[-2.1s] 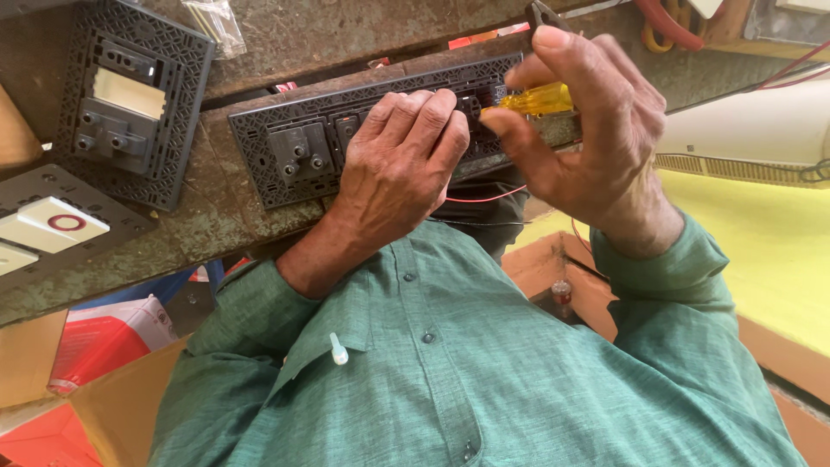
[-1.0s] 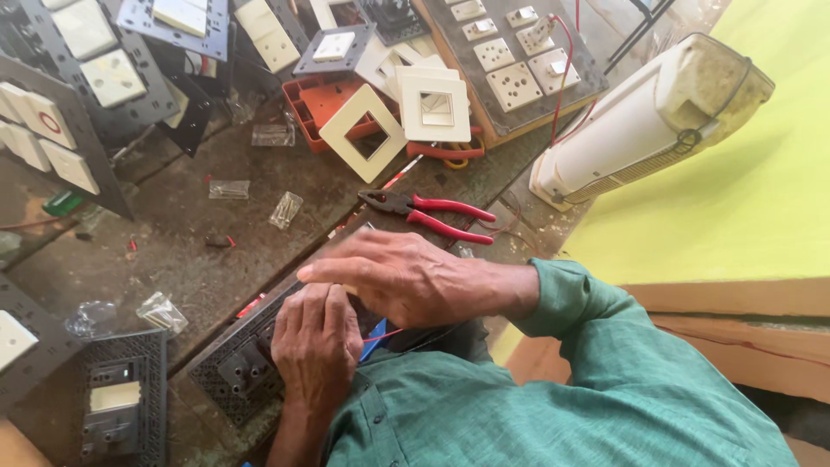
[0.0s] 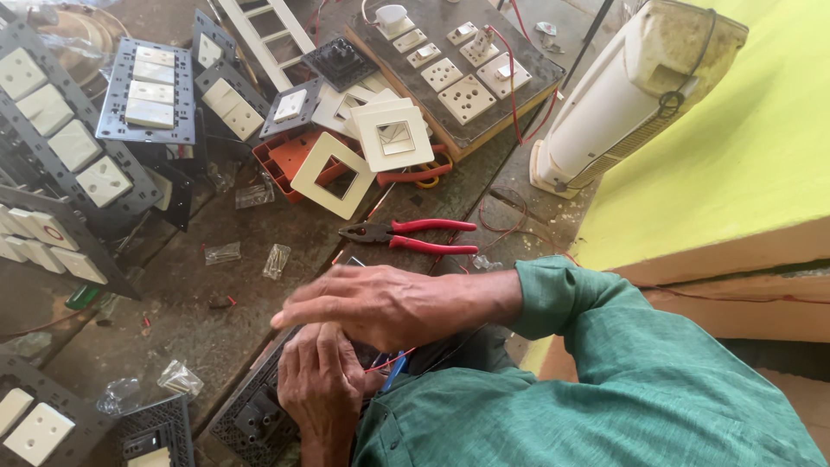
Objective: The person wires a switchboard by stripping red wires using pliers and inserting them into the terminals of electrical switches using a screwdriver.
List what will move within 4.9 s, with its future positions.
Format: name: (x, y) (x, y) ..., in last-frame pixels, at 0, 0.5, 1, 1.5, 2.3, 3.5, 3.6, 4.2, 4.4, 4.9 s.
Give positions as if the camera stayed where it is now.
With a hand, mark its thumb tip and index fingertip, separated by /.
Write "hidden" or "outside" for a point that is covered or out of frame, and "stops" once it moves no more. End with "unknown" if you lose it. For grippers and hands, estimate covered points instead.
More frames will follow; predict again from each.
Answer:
yellow screwdriver: hidden hidden (316, 304) hidden hidden hidden hidden (404, 216) stops
long red wire: (392, 359) (390, 355) (390, 358) (396, 360) (401, 359) (408, 350) (408, 350) (415, 360) (421, 393) (355, 464)
left hand: (337, 335)/(328, 323) (334, 329)/(322, 321) (340, 335)/(331, 337) (338, 342)/(327, 331) (347, 342)/(333, 327) (414, 381)/(401, 346) (415, 381)/(409, 347) (416, 376)/(427, 356) (405, 395)/(421, 380) (321, 429)/(323, 403)
right hand: (336, 332)/(279, 315) (334, 325)/(280, 313) (341, 325)/(286, 321) (355, 334)/(347, 321) (362, 309)/(366, 288) unknown

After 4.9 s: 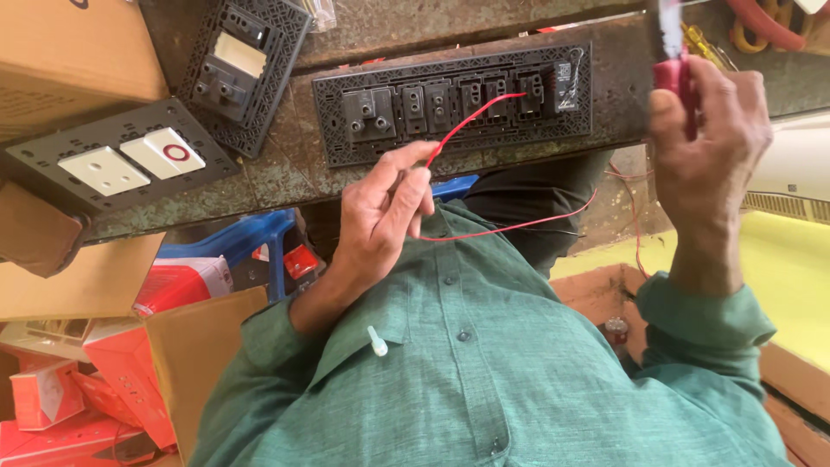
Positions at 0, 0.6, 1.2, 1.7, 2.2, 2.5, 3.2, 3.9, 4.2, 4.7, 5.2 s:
red-handled pliers: (670, 67) (624, 185) (565, 202) (524, 177) (526, 184) (524, 183) (579, 194) (603, 151) (600, 130) (594, 115) (591, 120)
long red wire: (425, 237) (495, 191) (483, 190) (478, 188) (477, 190) (484, 189) (496, 197) (522, 183) (524, 180) (535, 169) (543, 163)
short red wire piece: hidden hidden hidden hidden hidden hidden (525, 114) (560, 73) (562, 76) (554, 74) hidden
left hand: (423, 180)/(436, 157) (481, 192)/(507, 158) (485, 151)/(488, 135) (483, 159)/(486, 140) (484, 159)/(485, 143) (487, 164)/(486, 147) (519, 128)/(535, 98) (551, 86)/(548, 75) (551, 83)/(549, 74) (553, 78)/(551, 86) (553, 84)/(554, 91)
right hand: (660, 93)/(683, 74) (623, 245)/(593, 187) (570, 250)/(548, 219) (521, 210)/(522, 161) (509, 216)/(518, 196) (507, 206)/(520, 188) (578, 238)/(541, 196) (590, 195)/(578, 176) (593, 177)/(583, 173) (581, 168)/(597, 102) (581, 162)/(609, 97)

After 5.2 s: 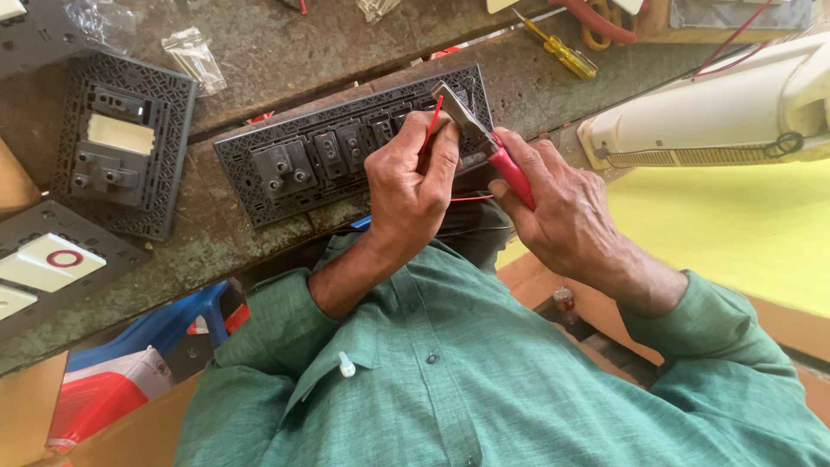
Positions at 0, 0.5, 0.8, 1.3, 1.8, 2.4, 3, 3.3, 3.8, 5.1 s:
red-handled pliers: (493, 148) (498, 147) (499, 147) (500, 119) (511, 71) (550, 197) (503, 211) (498, 209) (495, 214) (535, 70)
long red wire: (462, 198) (465, 199) (468, 206) (451, 209) (448, 211) (486, 200) (475, 203) (477, 196) (501, 194) (472, 207)
short red wire piece: hidden hidden hidden hidden (452, 114) (434, 124) stops
left hand: (452, 128)/(454, 133) (456, 127)/(456, 128) (457, 133)/(454, 132) (442, 119)/(457, 125) (439, 128)/(453, 133) (473, 205)/(475, 181) (469, 185)/(472, 187) (467, 188)/(469, 186) (466, 197)/(463, 198) (441, 135)/(441, 117)
right hand: (495, 188)/(503, 128) (507, 189)/(510, 145) (514, 192)/(511, 141) (526, 156)/(515, 131) (539, 112)/(514, 104) (557, 239)/(518, 199) (498, 242)/(493, 199) (490, 238)/(497, 186) (488, 231)/(493, 201) (522, 117)/(551, 69)

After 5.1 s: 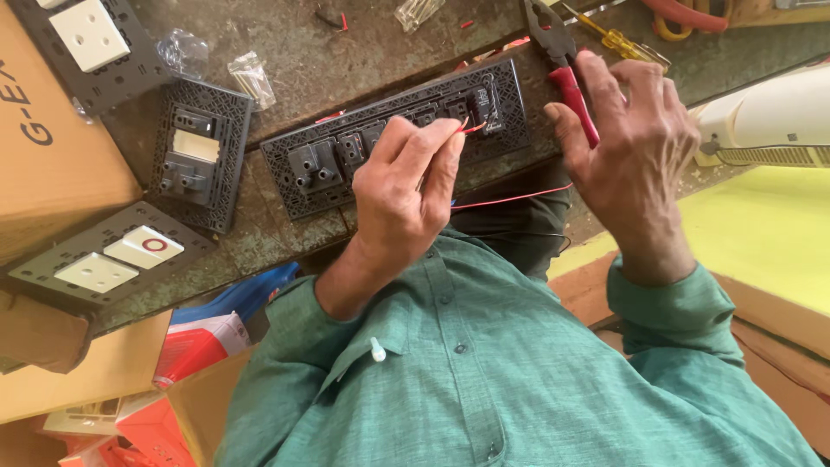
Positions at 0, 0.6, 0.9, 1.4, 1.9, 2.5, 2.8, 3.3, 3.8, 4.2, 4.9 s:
red-handled pliers: (565, 67) (589, 68) stops
long red wire: (486, 202) (467, 220) (466, 224) (466, 198) (467, 189) (472, 191) stops
short red wire piece: (472, 128) (474, 128) (480, 140) (471, 133) (471, 131) (464, 115) (460, 107) (463, 107) stops
left hand: (458, 134)/(455, 118) (468, 141)/(465, 129) (472, 152)/(469, 140) (471, 144)/(468, 127) (468, 138)/(469, 125) (467, 144)/(474, 129) (464, 155)/(484, 129) (465, 158)/(489, 133) (473, 154)/(484, 135) (477, 151)/(485, 134) (473, 156)/(487, 135)
right hand: (557, 115)/(584, 66) (488, 144)/(480, 121) (487, 145)/(487, 129) (483, 137)/(490, 131) (484, 132)/(490, 130) (488, 145)/(494, 135) (499, 141)/(502, 135) (503, 140)/(497, 151) (507, 147)/(507, 131) (506, 147)/(500, 133) (497, 159)/(520, 126)

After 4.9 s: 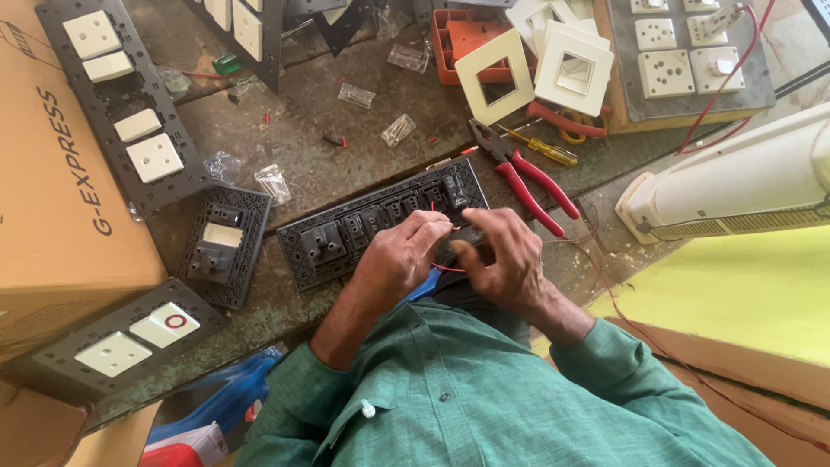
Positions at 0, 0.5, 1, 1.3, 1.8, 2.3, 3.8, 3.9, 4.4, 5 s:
red-handled pliers: (515, 169) (515, 169) (515, 169) (515, 169) (527, 186) (537, 253) (502, 244) (506, 250) (508, 253) (512, 255)
long red wire: (445, 269) (443, 269) (434, 274) (446, 272) (461, 271) (465, 274) (460, 274) (461, 274) (456, 278) (448, 275)
left hand: (440, 242)/(448, 226) (438, 237)/(447, 224) (444, 238)/(448, 227) (447, 235)/(447, 225) (447, 234)/(446, 219) (445, 238)/(443, 224) (426, 253)/(442, 232) stops
right hand: (459, 243)/(472, 217) (456, 234)/(460, 227) (466, 232)/(461, 227) (487, 217)/(490, 219) (534, 216)/(541, 195) (545, 298)/(517, 267) (523, 254)/(528, 229) (524, 265)/(524, 240) (538, 287)/(518, 233) (539, 301)/(509, 247)

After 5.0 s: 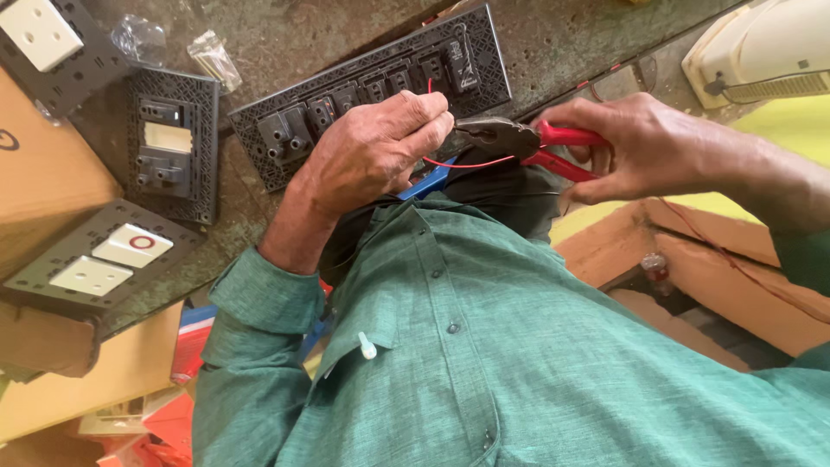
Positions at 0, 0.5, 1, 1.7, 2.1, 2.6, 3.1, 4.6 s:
yellow screwdriver: outside outside outside outside outside (445, 79) (404, 67) hidden
red-handled pliers: (538, 144) (542, 163) (586, 77) (550, 41) (550, 41) (550, 41) (550, 41) hidden
long red wire: (454, 166) (450, 167) (479, 168) (467, 168) stops
short red wire piece: (431, 86) (428, 89) (420, 89) (433, 112) stops
left hand: (428, 149)/(449, 122) (428, 142)/(451, 118) (448, 140)/(456, 119) (426, 141)/(397, 113) (395, 125)/(355, 84) (395, 138)/(370, 85) (397, 134)/(373, 83) (403, 125)/(370, 81)
right hand: (567, 203)/(535, 130) (578, 203)/(568, 212) (575, 129)/(600, 55) (627, 15)/outside (649, 21)/outside (443, 80)/(462, 61) (404, 76)/(402, 48) (366, 109)/(360, 87)

